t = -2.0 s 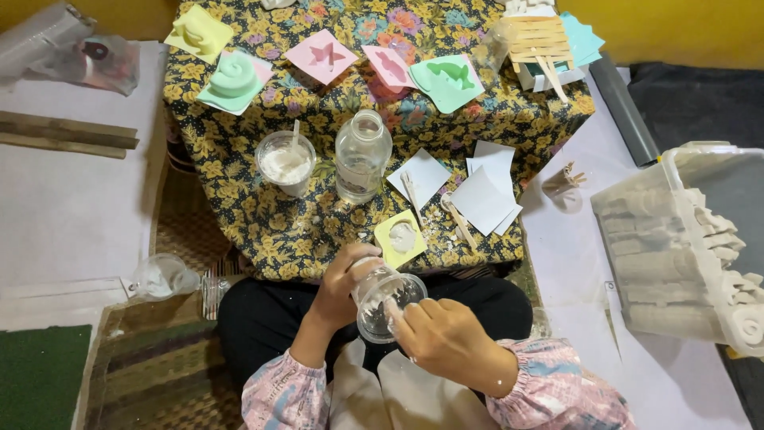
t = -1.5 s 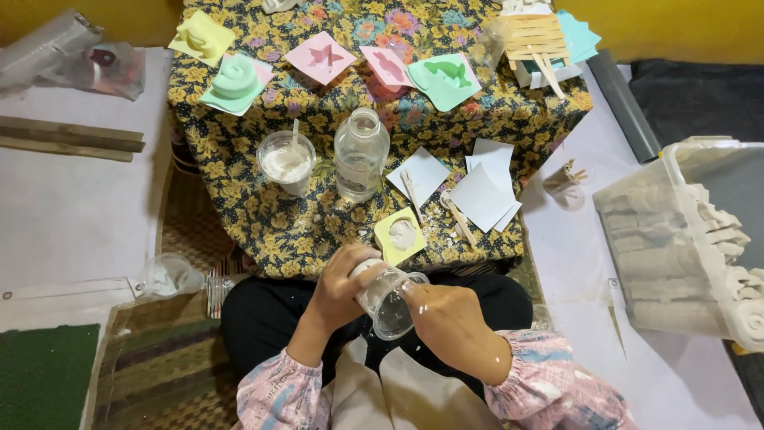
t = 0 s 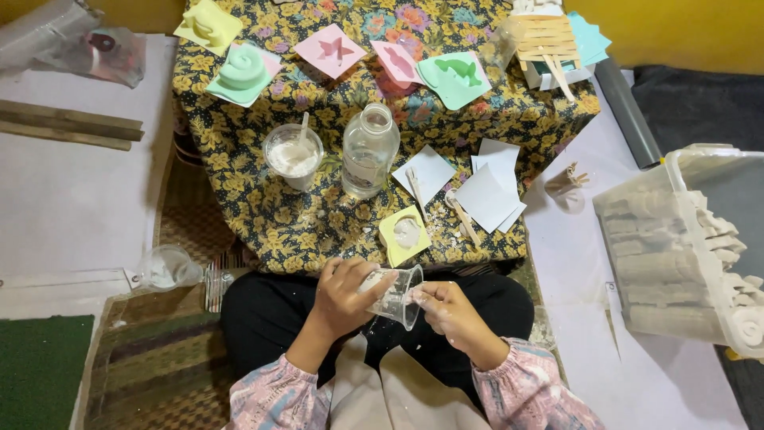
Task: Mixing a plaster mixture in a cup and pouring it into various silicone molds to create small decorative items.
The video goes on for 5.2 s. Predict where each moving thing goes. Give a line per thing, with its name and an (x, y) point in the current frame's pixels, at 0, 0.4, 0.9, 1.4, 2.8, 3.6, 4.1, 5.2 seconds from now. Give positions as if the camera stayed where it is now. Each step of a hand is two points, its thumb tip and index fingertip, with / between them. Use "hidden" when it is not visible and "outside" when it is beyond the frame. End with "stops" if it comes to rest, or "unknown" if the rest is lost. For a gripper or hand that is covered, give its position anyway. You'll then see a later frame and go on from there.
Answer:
clear plastic mixing cup: (393, 294) (390, 285) (358, 261) (338, 271) (385, 292) (386, 295) (383, 296) (393, 312)
clear plastic spoon: (395, 294) (400, 285) (429, 239) (420, 233) (386, 285) (395, 289) (385, 295) (400, 305)
left hand: (385, 288)/(396, 272) (391, 283)/(393, 262) (364, 270)/(339, 239) (367, 272)/(320, 241) (401, 283)/(389, 255) (398, 287)/(387, 258) (395, 294)/(386, 256) (398, 294)/(395, 277)
right hand: (415, 296)/(410, 303) (428, 279)/(421, 287) (463, 236)/(455, 241) (443, 250)/(456, 277) (400, 300)/(391, 287) (422, 314)/(403, 287) (403, 319)/(388, 293) (423, 328)/(413, 310)

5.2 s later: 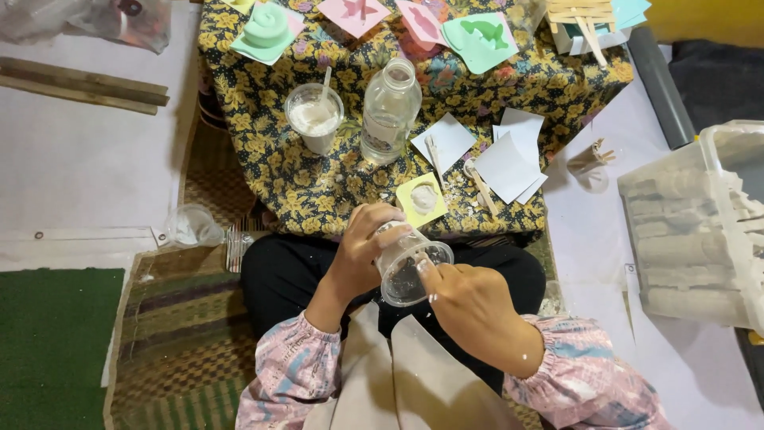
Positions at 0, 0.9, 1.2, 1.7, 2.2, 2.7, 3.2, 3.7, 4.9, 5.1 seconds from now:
clear plastic mixing cup: (408, 265) (409, 264) (409, 265) (410, 261) (405, 252) (362, 216) (363, 215) (369, 216) stops
clear plastic spoon: (415, 258) (411, 257) (415, 261) (410, 261) (413, 256) (444, 203) (440, 202) (442, 204) (450, 202) (449, 203)
left hand: (413, 249)/(411, 228) (407, 242)/(410, 232) (404, 237)/(409, 233) (395, 237)/(406, 232) (389, 231)/(400, 221) (365, 226)/(339, 199) (372, 222)/(343, 196) (377, 218)/(349, 196) stops
right hand: (438, 282)/(429, 263) (436, 265)/(434, 261) (434, 265)/(431, 261) (435, 265)/(427, 279) (453, 254)/(439, 260) (479, 207)/(470, 209) (466, 210)/(473, 241) (467, 212)/(476, 244) (474, 209)/(478, 228) (474, 212)/(477, 229)

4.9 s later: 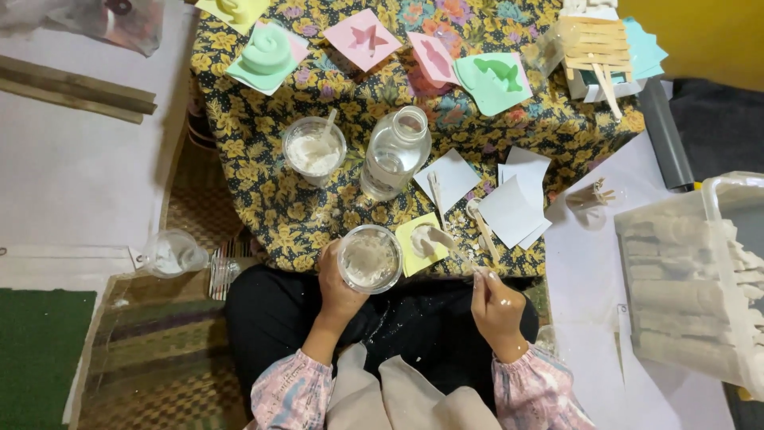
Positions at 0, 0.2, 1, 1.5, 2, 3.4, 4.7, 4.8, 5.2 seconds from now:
clear plastic mixing cup: (369, 259) (368, 258) (334, 230) (329, 235) (330, 235) (327, 223) stops
clear plastic spoon: (450, 246) (449, 246) (444, 248) (453, 245) (448, 246) (336, 227) stops
yellow silicone mold with round cavity: (421, 242) (421, 242) (421, 242) (421, 242) (421, 242) (417, 252) (408, 254) stops
left hand: (376, 269)/(349, 244) (377, 271)/(350, 246) (367, 229)/(319, 213) (366, 253)/(311, 226) (365, 253)/(317, 227) (398, 263)/(397, 252) (386, 257)/(388, 261) (378, 252)/(381, 255) (382, 253)/(383, 255)
right hand: (477, 268)/(480, 286) (476, 269)/(478, 285) (471, 274)/(479, 303) (484, 263)/(481, 273) (476, 269)/(480, 291) (435, 267)/(436, 271) (436, 245)/(433, 249) stops

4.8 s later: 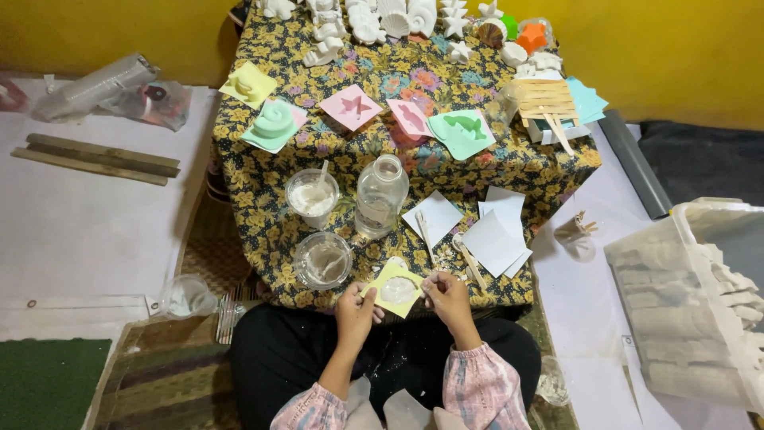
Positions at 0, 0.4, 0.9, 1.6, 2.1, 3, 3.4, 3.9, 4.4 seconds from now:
white paper sheet: (493, 244) (493, 244) (493, 244) (493, 244) (493, 244) (493, 244) (494, 246) (492, 244) (402, 285)
left hand: (372, 289)/(375, 292) (375, 289)/(377, 292) (373, 288)/(376, 292) (374, 287)/(377, 284) (370, 285)/(373, 280) (369, 285)/(373, 281) (370, 286)/(372, 282) (371, 287)/(374, 280) (352, 275)/(367, 279)
right hand: (425, 282)/(423, 284) (426, 282)/(424, 287) (424, 281)/(422, 286) (428, 280)/(426, 281) (432, 277)/(428, 286) (522, 262)/(506, 276) (510, 261)/(525, 253) (517, 261)/(528, 255) (436, 297)/(438, 284)

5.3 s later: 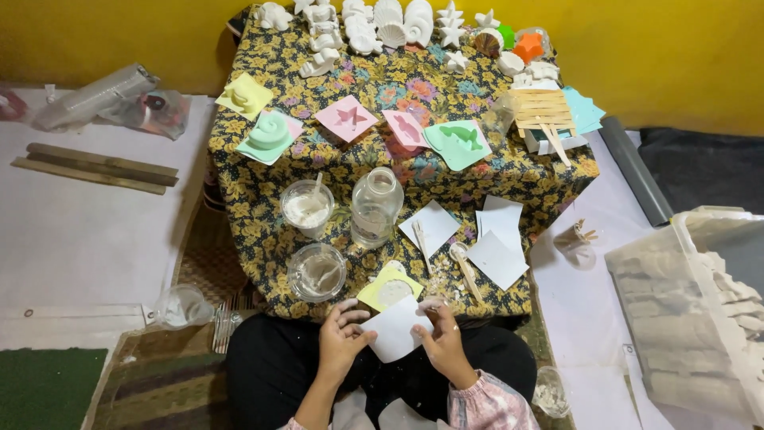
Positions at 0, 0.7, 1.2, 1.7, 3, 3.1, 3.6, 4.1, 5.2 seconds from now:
white paper sheet: (396, 328) (347, 352) (344, 361) (330, 375) (325, 370) stops
woven popsicle stick fan: (542, 111) (542, 103) (497, 245) hidden (447, 270) (399, 298) (412, 291) (399, 314) (431, 262)
left hand: (373, 336)/(356, 303) (332, 356)/(319, 356) (318, 365)/(313, 362) (307, 380)/(305, 374) (307, 376)/(302, 372) (306, 376)/(303, 370) (305, 375)/(301, 371) stops
right hand: (415, 329)/(419, 307) (564, 146)/(557, 153) (563, 250)/(556, 248) (471, 271)/(468, 275) (469, 259)/(471, 265) (458, 267)/(459, 277) (454, 264)/(468, 287) (436, 281)/(448, 297) (445, 275)/(447, 279)

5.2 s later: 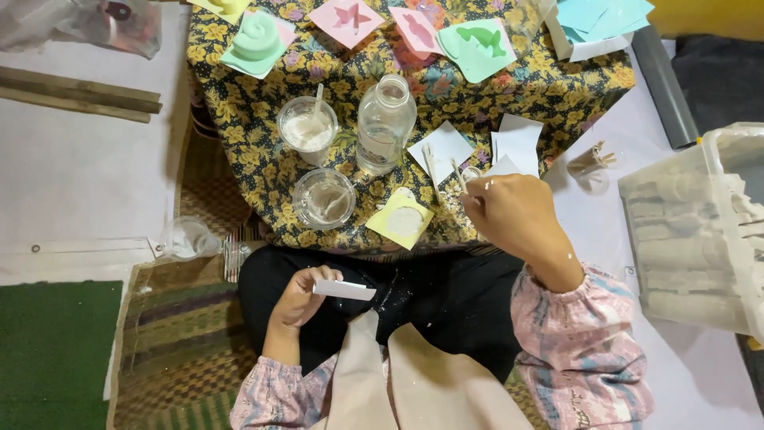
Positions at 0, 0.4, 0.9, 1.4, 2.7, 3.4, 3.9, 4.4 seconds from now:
yellow silicone mold with round cavity: (401, 220) (401, 220) (401, 220) (401, 220) (408, 215) (412, 202) stops
white paper sheet: (344, 290) (344, 287) (346, 278) (373, 275) (402, 247) (408, 226) (408, 215) (407, 219)
woven popsicle stick fan: (460, 179) (543, 63) outside (598, 0) stops
left hand: (325, 295)/(317, 293) (322, 290)/(319, 286) (327, 280)/(320, 276) (347, 280)/(336, 281) (378, 261)/(376, 253) (395, 234)/(374, 223) (397, 219)/(373, 201) (393, 225)/(373, 213)
right hand: (473, 195)/(473, 200) (633, 115)/(623, 124) (621, 46)/(611, 55) (477, 171)/(474, 168) (437, 212)/(434, 213) (427, 223)/(438, 220) (419, 212)/(436, 203) (416, 218)/(432, 212)

